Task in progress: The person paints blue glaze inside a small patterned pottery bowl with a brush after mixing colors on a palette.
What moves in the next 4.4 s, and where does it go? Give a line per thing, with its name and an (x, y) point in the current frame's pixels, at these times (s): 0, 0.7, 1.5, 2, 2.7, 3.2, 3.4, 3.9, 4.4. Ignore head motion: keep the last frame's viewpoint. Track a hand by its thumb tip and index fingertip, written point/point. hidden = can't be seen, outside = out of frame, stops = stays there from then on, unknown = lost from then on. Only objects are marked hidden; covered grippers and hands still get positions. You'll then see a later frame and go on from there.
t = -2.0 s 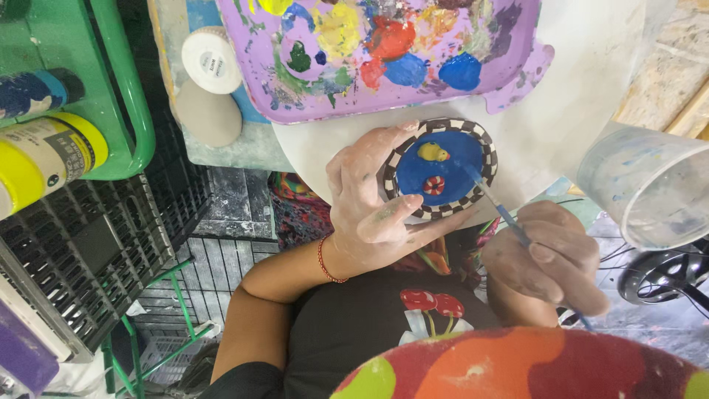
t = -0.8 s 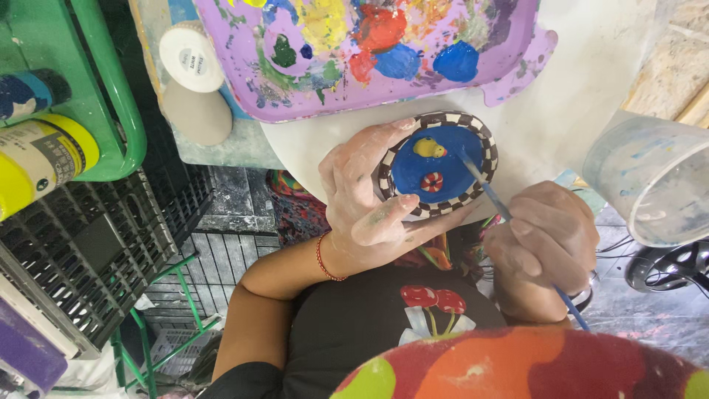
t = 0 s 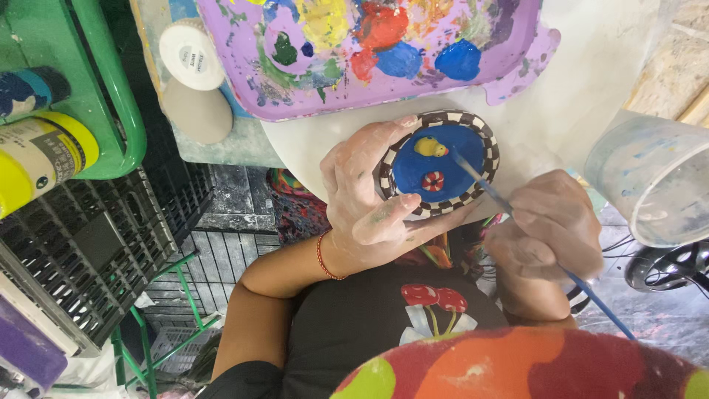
thin blue paintbrush: (536, 236) (517, 240) (482, 250) (491, 236) (491, 245) (477, 236) (474, 236) (464, 237) (448, 235)
right hand: (538, 252)/(549, 220) (500, 238)/(520, 212) (448, 223)/(467, 228) (462, 217)/(486, 222) (459, 227)/(474, 226) (457, 228)/(476, 232) (445, 231)/(471, 224) (453, 235)/(469, 242) (429, 273)/(446, 235)

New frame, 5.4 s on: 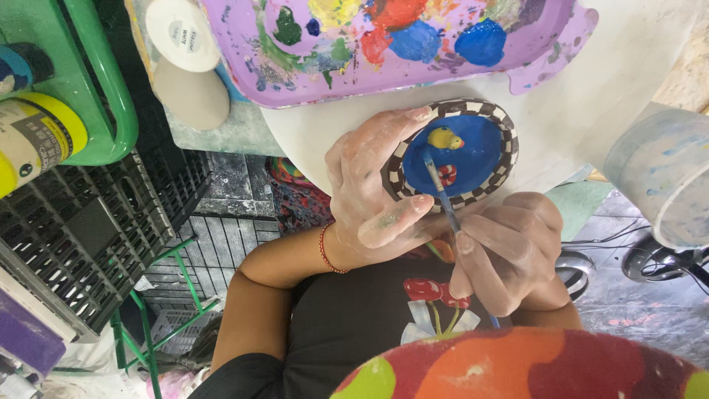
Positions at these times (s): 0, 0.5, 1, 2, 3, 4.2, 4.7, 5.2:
thin blue paintbrush: (461, 238) (464, 236) (456, 232) (503, 239) (516, 242) (584, 254) (617, 256) (644, 165)
left hand: (482, 202)/(424, 195) (486, 201)/(426, 195) (479, 210)/(430, 194) (482, 202)/(431, 192) (485, 198)/(428, 196) (475, 202)/(433, 222) (478, 206)/(429, 225) (476, 190)/(413, 220)
right hand: (444, 286)/(463, 250) (446, 276)/(469, 248) (439, 266)/(457, 239) (476, 211)/(514, 258) (492, 219)/(523, 241) (635, 305)/(595, 244) (642, 299)/(651, 255) (654, 142)/(623, 135)

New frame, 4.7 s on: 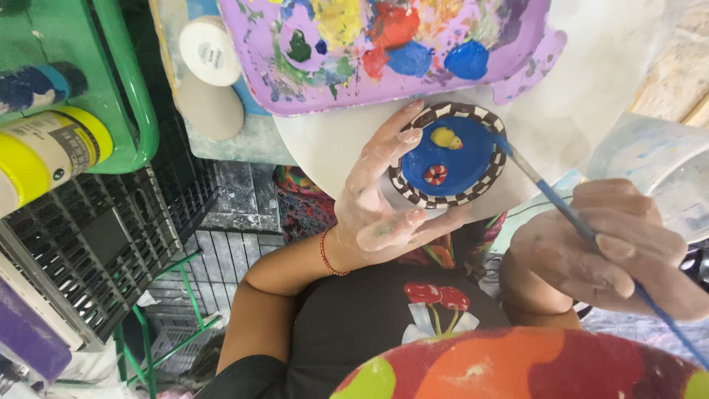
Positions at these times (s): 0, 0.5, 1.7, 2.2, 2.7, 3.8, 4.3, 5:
thin blue paintbrush: (598, 245) (611, 157) (580, 183) (564, 164) (559, 145) (583, 224) (532, 226) (532, 230)
left hand: (471, 204)/(424, 211) (469, 190)/(409, 205) (461, 204)/(416, 220) (459, 207)/(419, 223) (460, 201)/(420, 221) (463, 201)/(416, 215) (464, 199)/(416, 212) (465, 198)/(420, 210)
right hand: (621, 282)/(630, 244) (614, 135)/(593, 134) (647, 209)/(617, 175) (581, 171)/(577, 144) (556, 149)/(558, 129) (615, 242)/(629, 200) (511, 232)/(552, 214) (484, 224)/(541, 231)

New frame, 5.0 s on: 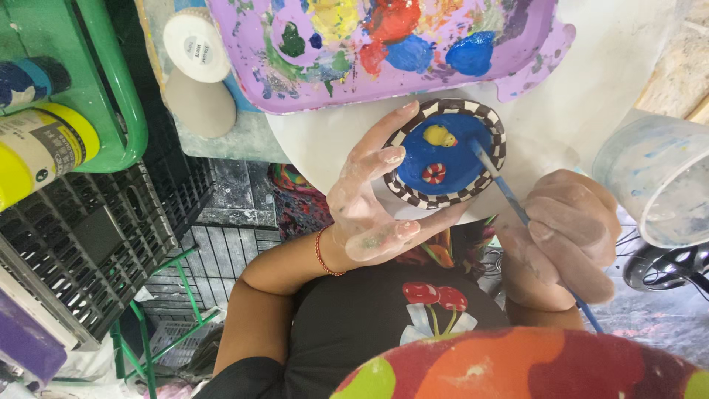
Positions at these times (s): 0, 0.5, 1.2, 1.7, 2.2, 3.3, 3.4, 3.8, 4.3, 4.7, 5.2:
thin blue paintbrush: (537, 233) (548, 239) (571, 220) (542, 220) (547, 244) (565, 220) (562, 211) (544, 224) (528, 235) (529, 222) (522, 228)
left hand: (466, 199)/(420, 218) (465, 197)/(418, 219) (466, 198)/(418, 222) (467, 197)/(420, 219) (472, 196)/(416, 215) (474, 197)/(411, 205) (473, 197)/(411, 207) (472, 196)/(412, 204) (475, 199)/(421, 197) (463, 213)/(415, 197) (471, 200)/(416, 202)
right hand: (487, 226)/(547, 235) (527, 252)/(565, 226) (574, 225)/(582, 196) (528, 208)/(541, 189) (571, 268)/(602, 250) (562, 217)/(597, 202) (558, 207)/(592, 192) (531, 216)/(569, 212) (532, 237)/(563, 250) (509, 210)/(551, 218) (511, 227)/(544, 238)

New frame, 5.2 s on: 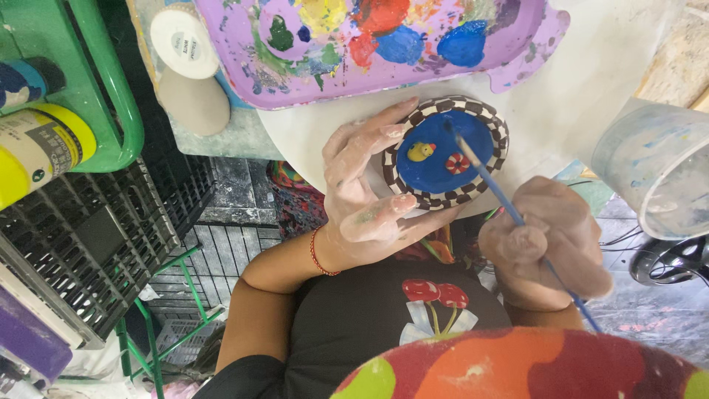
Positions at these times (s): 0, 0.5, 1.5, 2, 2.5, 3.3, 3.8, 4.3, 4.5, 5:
small checkered pottery bowl with blue interior: (445, 153) (445, 152) (451, 157) (455, 158) (458, 162) (454, 155) stops
thin blue paintbrush: (521, 224) (532, 238) (527, 240) (553, 226) (575, 216) (631, 198) (643, 106) (640, 114) (637, 104) (637, 106)
left hand: (469, 196)/(409, 199) (458, 204)/(406, 200) (452, 206)/(418, 217) (459, 211)/(426, 216) (450, 208)/(434, 233) (447, 208)/(415, 209) (476, 204)/(422, 161) (460, 200)/(418, 174) (455, 200)/(409, 188) (455, 199)/(411, 190)
right hand: (509, 223)/(543, 234) (536, 216)/(547, 241) (552, 240)/(543, 227) (580, 215)/(621, 222) (584, 212)/(650, 196) (670, 214)/(660, 186) (647, 87)/(632, 83) (626, 100)/(621, 86) (642, 97)/(631, 83) (636, 97)/(629, 80)

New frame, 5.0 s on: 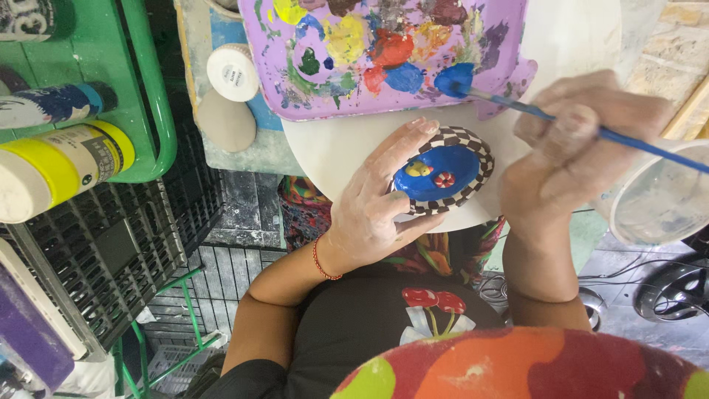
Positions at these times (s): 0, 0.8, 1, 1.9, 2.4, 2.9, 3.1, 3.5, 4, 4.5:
thin blue paintbrush: (585, 127) (591, 175) (604, 278) (550, 219) (548, 220) (545, 226) (552, 234) (553, 242) (557, 223) (559, 226)
left hand: (446, 211)/(407, 199) (442, 195)/(401, 206) (443, 195)/(395, 204) (451, 202)/(403, 201) (448, 199)/(406, 204) (449, 198)/(402, 208) (451, 198)/(405, 205) (450, 199)/(404, 209) stops
right hand: (580, 119)/(580, 108) (617, 169)/(647, 155) (632, 276)/(699, 315) (547, 226)/(553, 196) (538, 222)/(549, 197) (545, 231)/(552, 207) (549, 236)/(557, 213) (538, 231)/(551, 228) (559, 230)/(561, 200) (557, 231)/(560, 202)

